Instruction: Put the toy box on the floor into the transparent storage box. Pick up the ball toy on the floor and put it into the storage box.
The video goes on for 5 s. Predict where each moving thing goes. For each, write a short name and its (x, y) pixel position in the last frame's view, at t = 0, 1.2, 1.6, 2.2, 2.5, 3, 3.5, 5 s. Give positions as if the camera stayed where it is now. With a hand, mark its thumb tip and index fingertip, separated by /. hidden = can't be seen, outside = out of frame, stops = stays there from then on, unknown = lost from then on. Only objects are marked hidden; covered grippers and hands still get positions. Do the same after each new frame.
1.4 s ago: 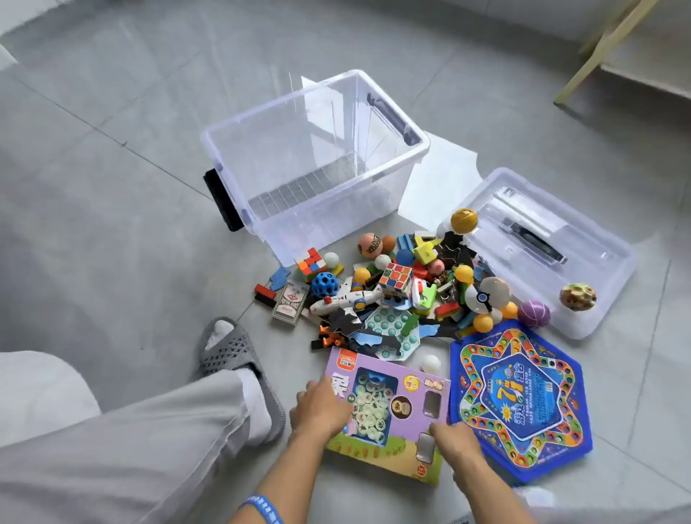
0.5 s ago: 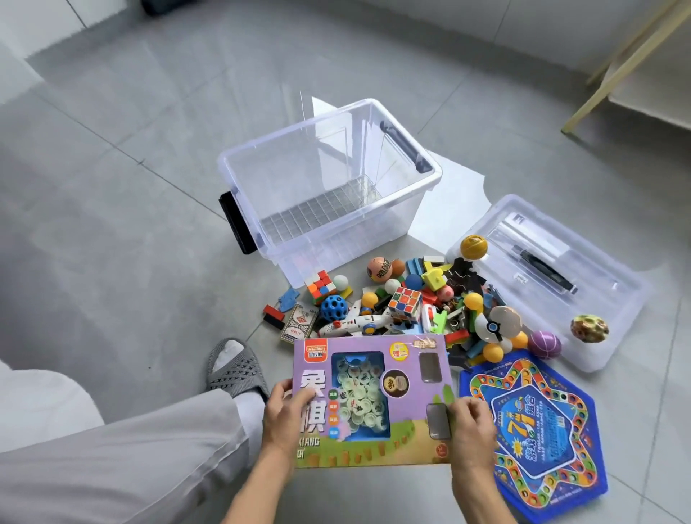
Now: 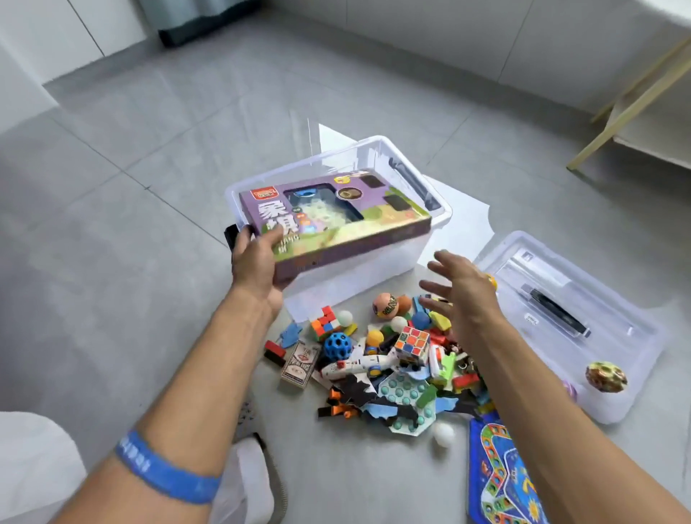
purple chess game box: (335, 219) (330, 255) stops
blue hexagonal game box: (518, 484) (543, 485) (519, 472) (513, 460) stops
white ping-pong ball: (443, 434) hidden hidden hidden hidden hidden hidden (323, 251)
orange ping-pong ball: (500, 393) (500, 393) (500, 393) (500, 393) (500, 393) (500, 393) (500, 393) (361, 240)
left hand: (284, 232)/(274, 217) (463, 474)/(463, 454) (422, 457)/(441, 443) (420, 421)/(417, 431) (447, 433)/(441, 425) (388, 411)/(396, 405) (349, 366)/(350, 363) (323, 241)/(333, 243)
right hand: (441, 253)/(431, 255) (550, 512)/outside (526, 510)/(560, 522) (476, 445)/(471, 417) (494, 451)/(487, 410) (584, 305)/(564, 278) (426, 373)/(419, 360) (390, 232)/(378, 234)

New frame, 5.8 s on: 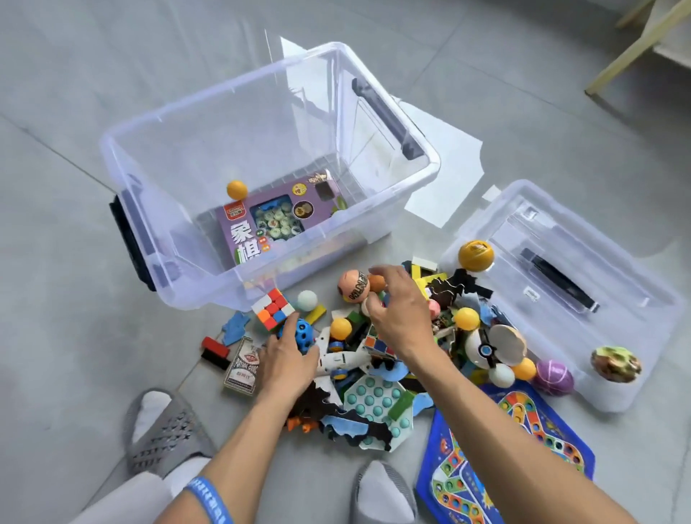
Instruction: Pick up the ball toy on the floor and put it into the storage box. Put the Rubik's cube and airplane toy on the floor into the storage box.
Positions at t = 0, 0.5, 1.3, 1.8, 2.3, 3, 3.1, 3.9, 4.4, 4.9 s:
white ping-pong ball: (312, 221) (335, 220) stops
blue ball with holes: (300, 336) (277, 307) (283, 225) stops
brown mini basketball: (354, 285) (347, 279) (329, 155) stops
yellow mini basketball: (476, 255) (476, 255) (476, 255) (476, 255) (467, 229) (344, 255) (293, 246) (244, 275) stops
green and brown spotted ball: (615, 364) (615, 364) (615, 364) (611, 359) (571, 335) (595, 289) (530, 255) (278, 167) stops
stickerless Rubik's cube: (274, 309) (274, 309) (274, 309) (274, 309) (274, 309) (274, 309) (274, 309) (274, 309) (289, 321) (275, 262)
white-edged Rubik's cube: (378, 344) (378, 344) (378, 344) (378, 344) (378, 344) (378, 344) (378, 344) (378, 344) (379, 334) (355, 260)
left hand: (316, 342)/(294, 312) (297, 309)/(258, 283) (381, 319)/(377, 266) (453, 317)/(469, 280) (472, 261)/(501, 236) (389, 265)/(344, 228) (330, 253)/(278, 222) (265, 370)/(255, 332) (294, 326)/(278, 296) (252, 239)/(231, 238)
right hand: (373, 292)/(372, 270) (321, 286)/(344, 250) (439, 300)/(443, 273) (595, 356)/(626, 347) (555, 337)/(564, 317) (545, 289)/(589, 282) (486, 254)/(525, 235) (374, 328)/(381, 312) (369, 352)/(376, 311) (341, 237)/(331, 252)

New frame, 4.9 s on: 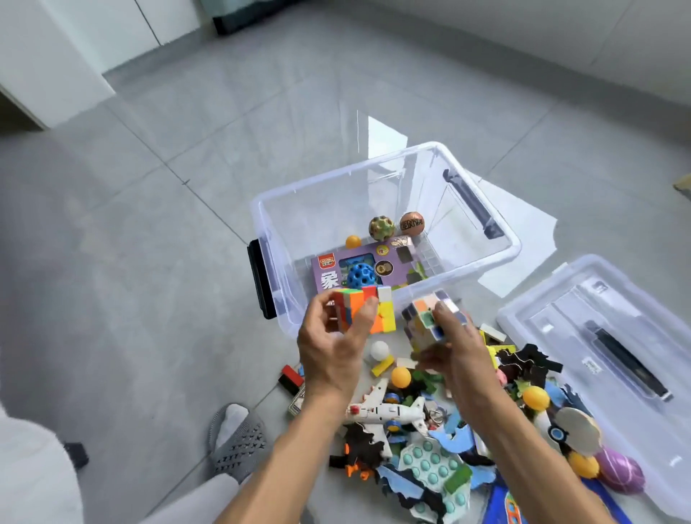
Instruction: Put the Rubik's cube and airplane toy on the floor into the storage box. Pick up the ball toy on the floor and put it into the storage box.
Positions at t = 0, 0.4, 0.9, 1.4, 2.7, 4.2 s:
stickerless Rubik's cube: (364, 310) (328, 251) stops
white-edged Rubik's cube: (432, 320) (361, 250) stops
white and yellow toy airplane: (385, 413) (385, 413) (385, 413) (372, 411) (417, 241) (417, 241)
playing card box: (314, 397) (314, 397) (314, 397) (319, 390) (336, 282) (336, 282)
left hand: (367, 292)/(346, 288) (322, 334)/(313, 323) (349, 463)/(347, 440) (323, 407)/(304, 382) (338, 318)/(340, 301) (415, 397)/(417, 373)
right hand: (432, 300)/(417, 310) (456, 340)/(423, 345) (469, 450)/(455, 446) (403, 439)/(387, 411) (395, 339)/(399, 313) (610, 464)/(645, 461)

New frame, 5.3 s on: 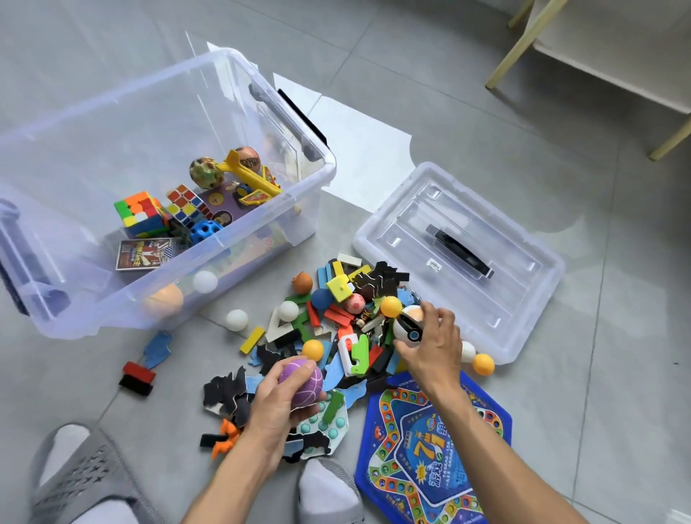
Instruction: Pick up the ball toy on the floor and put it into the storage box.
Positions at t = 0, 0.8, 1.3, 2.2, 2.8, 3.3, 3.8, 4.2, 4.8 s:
purple mini basketball: (300, 382) (293, 400) (267, 357) (199, 205) stops
white ping-pong ball: (465, 351) (493, 380) (485, 350) hidden hidden hidden hidden hidden hidden
white ping-pong ball: (236, 320) (236, 320) (236, 320) (236, 320) hidden hidden (253, 380) (168, 275) (206, 228)
white ping-pong ball: (288, 310) (288, 310) (288, 310) hidden hidden hidden (330, 331) (247, 234) (212, 152)
orange ping-pong ball: (312, 350) (312, 350) (312, 350) (312, 350) (318, 353) (323, 355) (253, 350) (168, 250) (99, 246)
small smooth blue ball: (322, 299) (322, 299) (322, 299) (322, 299) (322, 299) (319, 300) (313, 308) (214, 211) hidden
left hand: (321, 368)/(315, 362) (313, 386)/(312, 379) (259, 335)/(272, 343) (164, 324)/(186, 317) (247, 330)/(251, 316) (323, 360)/(322, 339) (240, 328)/(263, 331) (109, 228)/(153, 228) (287, 303)/(293, 294)
right hand: (399, 341)/(423, 306) (482, 376)/(502, 366) (450, 337)/(453, 361) (296, 286)/(276, 285) (284, 318)/(274, 309) (317, 310)/(307, 293) (308, 293)/(301, 302) (225, 203)/(202, 202) (373, 322)/(368, 300)

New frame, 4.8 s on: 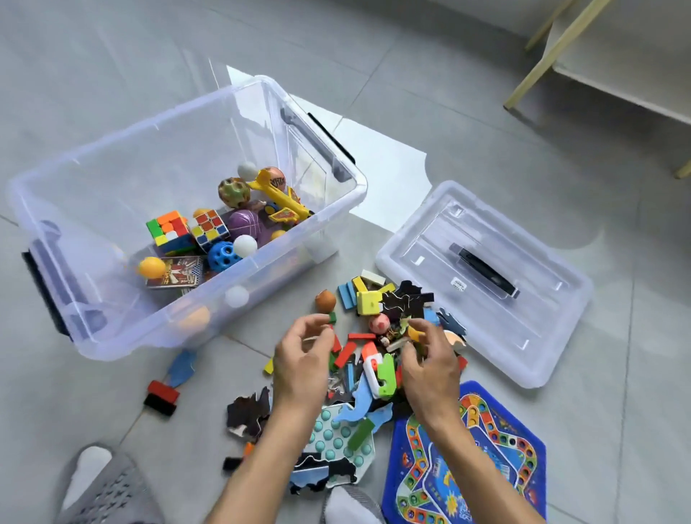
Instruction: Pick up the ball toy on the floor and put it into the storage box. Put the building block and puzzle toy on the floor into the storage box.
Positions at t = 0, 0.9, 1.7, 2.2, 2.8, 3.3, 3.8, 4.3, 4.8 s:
orange ping-pong ball: (417, 333) (309, 254) (225, 307) stops
small pink ball: (379, 323) (210, 305) (248, 301) (248, 301) (248, 301) (248, 301) hidden hidden hidden
black and white capsule ball: (445, 357) (445, 357) (438, 373) (323, 351) (170, 277) stops
orange tiger figure: (263, 462) (263, 462) (263, 462) (263, 462) (263, 462) (263, 462) (275, 464) (260, 463) (226, 321)
small dark-haired figurine: hidden hidden (390, 345) hidden hidden (384, 345) (385, 408) (341, 367) (296, 325)
left hand: (326, 325)/(333, 316) (224, 296)/(199, 290) (350, 414)/(356, 406) (283, 368)/(315, 360) (276, 399)/(286, 398) (262, 408)/(270, 399) (285, 463)/(274, 428) (270, 474)/(240, 435) (188, 361)/(182, 331)
right hand: (408, 344)/(403, 322) (279, 272)/(301, 247) (436, 403)/(440, 348) (301, 395)/(331, 340) (372, 329)/(367, 321) (393, 347)/(384, 333) (386, 418)/(377, 391) (326, 441)/(329, 441) (270, 339)/(254, 328)

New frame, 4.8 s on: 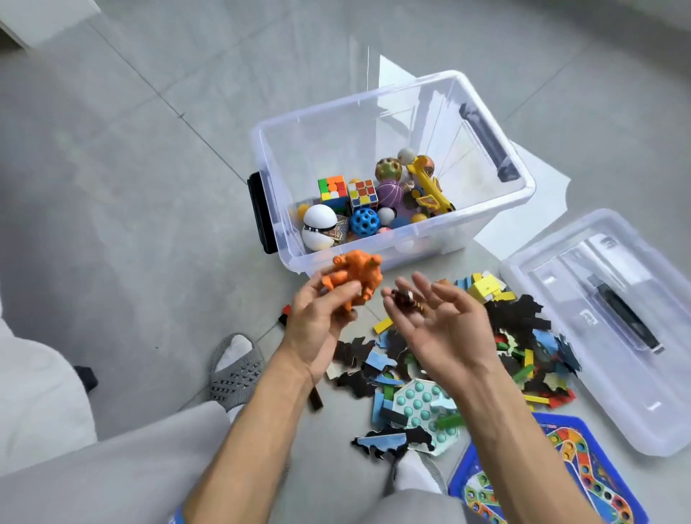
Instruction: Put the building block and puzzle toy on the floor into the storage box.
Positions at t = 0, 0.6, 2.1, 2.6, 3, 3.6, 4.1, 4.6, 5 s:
orange tiger figure: (354, 276) (361, 177) stops
small dark-haired figurine: (406, 299) (392, 156) stops
green and white toy: (477, 368) (477, 368) (477, 368) (477, 368) (479, 369) (452, 353) (369, 371) (355, 375) (349, 390)
mint octagonal pop-it toy: (425, 414) (425, 414) (425, 414) (425, 414) (425, 414) (425, 414) (421, 410) (416, 408) (415, 401)
left hand: (361, 286)/(355, 264) (422, 345)/(425, 338) (414, 283)/(423, 277) (410, 360)/(418, 354) (488, 394)/(482, 352) (468, 377)/(445, 345) (372, 362)/(371, 347) (365, 370)/(369, 358) (364, 373)/(365, 375)
right hand: (422, 292)/(405, 281) (472, 372)/(460, 364) (499, 335)/(496, 319) (508, 323)/(499, 309) (502, 316)/(501, 313) (529, 383)/(520, 376) (454, 412)/(466, 417) (427, 424)/(452, 420) (427, 410)/(432, 406)

